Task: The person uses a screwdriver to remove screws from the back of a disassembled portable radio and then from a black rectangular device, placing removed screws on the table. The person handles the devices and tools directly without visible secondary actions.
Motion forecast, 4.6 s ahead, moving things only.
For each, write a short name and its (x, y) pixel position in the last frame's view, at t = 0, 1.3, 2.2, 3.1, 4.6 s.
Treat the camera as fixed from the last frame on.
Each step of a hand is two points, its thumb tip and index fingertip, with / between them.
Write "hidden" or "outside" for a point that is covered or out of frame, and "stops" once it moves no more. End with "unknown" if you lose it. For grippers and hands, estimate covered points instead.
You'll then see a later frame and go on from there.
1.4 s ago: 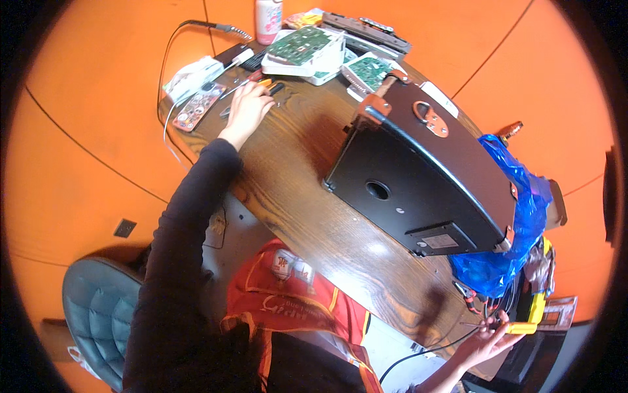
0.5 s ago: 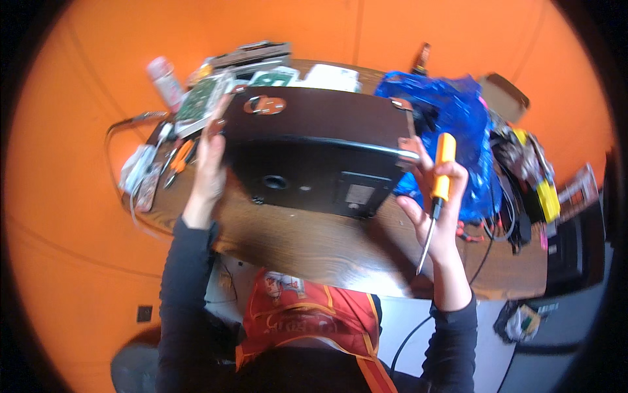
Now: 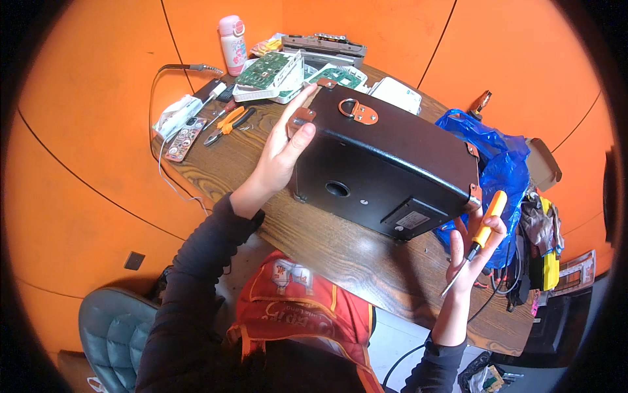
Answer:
black portable speaker with brown corners: (385, 162) (389, 192) (372, 178) (418, 183) (361, 156)
yellow-handled screwdriver: (479, 239) (445, 270) (410, 261) (525, 185) (435, 52)
left hand: (312, 128)/(309, 86) (411, 221)/(488, 165) (340, 210)/(313, 19) (340, 199)/(351, 162) (331, 129)/(337, 112)
right hand: (449, 232)/(483, 221) (424, 267)/(445, 251) (388, 260)/(391, 240) (493, 199)/(510, 143) (448, 8)/(404, 21)

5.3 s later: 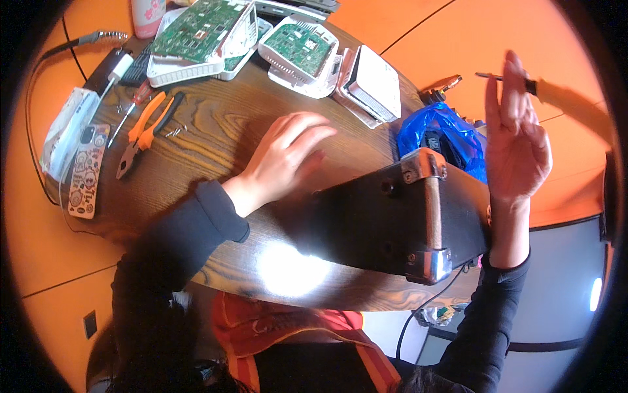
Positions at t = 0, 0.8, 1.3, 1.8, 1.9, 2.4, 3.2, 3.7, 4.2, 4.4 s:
black portable speaker with brown corners: (407, 218) (407, 218) (407, 218) (407, 218) (407, 218) (435, 215) (373, 132) (375, 128) (378, 130) (378, 132)
yellow-handled screwdriver: (549, 94) (549, 120) (513, 108) (523, 147) (529, 132) (487, 17) outside outside outside (491, 7)
left hand: (313, 150)/(332, 131) (298, 134)/(308, 117) (297, 134)/(306, 116) (298, 131)/(308, 112) (306, 148)/(316, 109) (406, 248)/(405, 139) (321, 166)/(288, 67) (322, 174)/(287, 68) (324, 189)/(293, 69) (326, 192)/(296, 70)
right hand: (547, 118)/(522, 60) (546, 98)/(521, 89) (531, 106)/(498, 79) (524, 157)/(546, 88) (527, 141)/(560, 86) (485, 16)/outside outside unknown

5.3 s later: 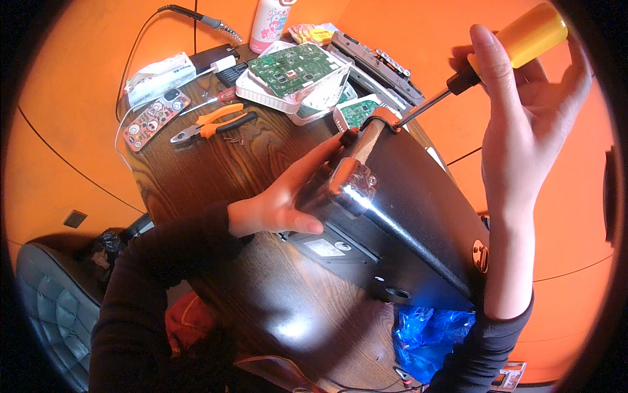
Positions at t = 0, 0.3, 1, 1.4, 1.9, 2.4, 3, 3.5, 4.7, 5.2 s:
yellow-handled screwdriver: (481, 67) (483, 71) (490, 81) (493, 82) (491, 81) (491, 80) (487, 71) (494, 82) (521, 75) (477, 95)
small metal screw: (395, 127) (395, 127) (395, 127) (395, 127) (395, 127) (395, 127) (395, 127) (395, 127) (406, 90) hidden
left hand: (318, 241)/(347, 132) (319, 241)/(345, 132) (319, 238)/(345, 131) (319, 241)/(344, 131) (318, 241)/(346, 132) (318, 245)/(350, 131) (320, 245)/(349, 133) (306, 211)/(349, 131) (398, 90)/(381, 90) (283, 125)/(290, 137)

